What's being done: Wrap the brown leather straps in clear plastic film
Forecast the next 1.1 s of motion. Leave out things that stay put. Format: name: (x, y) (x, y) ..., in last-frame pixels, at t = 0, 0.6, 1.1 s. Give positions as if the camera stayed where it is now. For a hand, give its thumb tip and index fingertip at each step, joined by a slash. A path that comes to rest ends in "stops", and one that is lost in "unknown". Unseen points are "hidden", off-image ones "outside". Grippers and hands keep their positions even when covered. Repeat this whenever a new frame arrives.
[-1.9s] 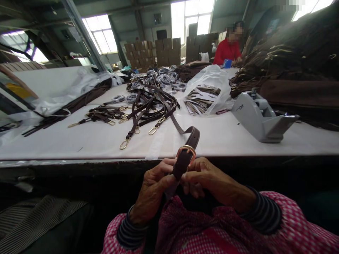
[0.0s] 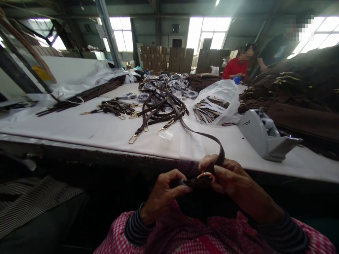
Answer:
brown leather strap with gold buckle in clear plastic sleeve: (204, 179) (214, 163) (218, 158)
left hand: (193, 188)/(188, 188) (205, 202)/(202, 186) (215, 189)/(196, 185)
right hand: (210, 170)/(201, 167) (219, 143)/(213, 150) (221, 141)/(215, 147)

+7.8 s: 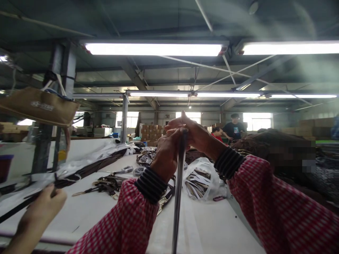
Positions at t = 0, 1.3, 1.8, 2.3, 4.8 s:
brown leather strap with gold buckle in clear plastic sleeve: (180, 166) outside (210, 242) (190, 253) (298, 241)
right hand: (180, 110)/(170, 124) outside (221, 222)/(213, 218) outside outside

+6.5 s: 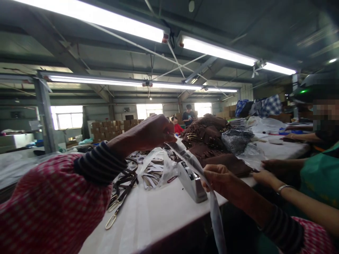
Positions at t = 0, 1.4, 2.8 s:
left hand: (175, 140)/(171, 142) (179, 149)/(173, 152) (181, 153)/(178, 160)
right hand: (204, 168)/(204, 177) (194, 152)/(198, 159) (195, 154)/(203, 160)

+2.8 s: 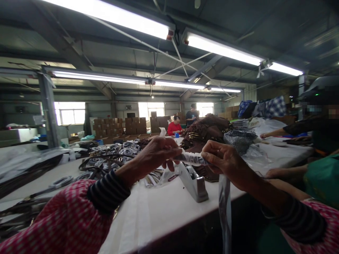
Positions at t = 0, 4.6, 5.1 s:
brown leather strap with gold buckle in clear plastic sleeve: (199, 159) (163, 186) (187, 253)
left hand: (185, 152)/(182, 159) (158, 166)/(165, 162) unknown

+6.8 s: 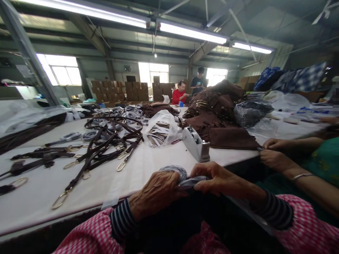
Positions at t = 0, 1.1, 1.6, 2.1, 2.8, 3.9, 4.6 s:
brown leather strap with gold buckle in clear plastic sleeve: (179, 178) (171, 173) (164, 169) (168, 171) (173, 162) (169, 162) (169, 162)
left hand: (189, 194)/(177, 190) (166, 159)/(171, 178) (152, 151)/(161, 178) unknown
right hand: (194, 185)/(191, 181) (182, 154)/(179, 165) (169, 164)/(166, 162) (175, 166)/(174, 170) (181, 170)/(170, 157) (177, 171)/(179, 168) (175, 168)/(175, 170)

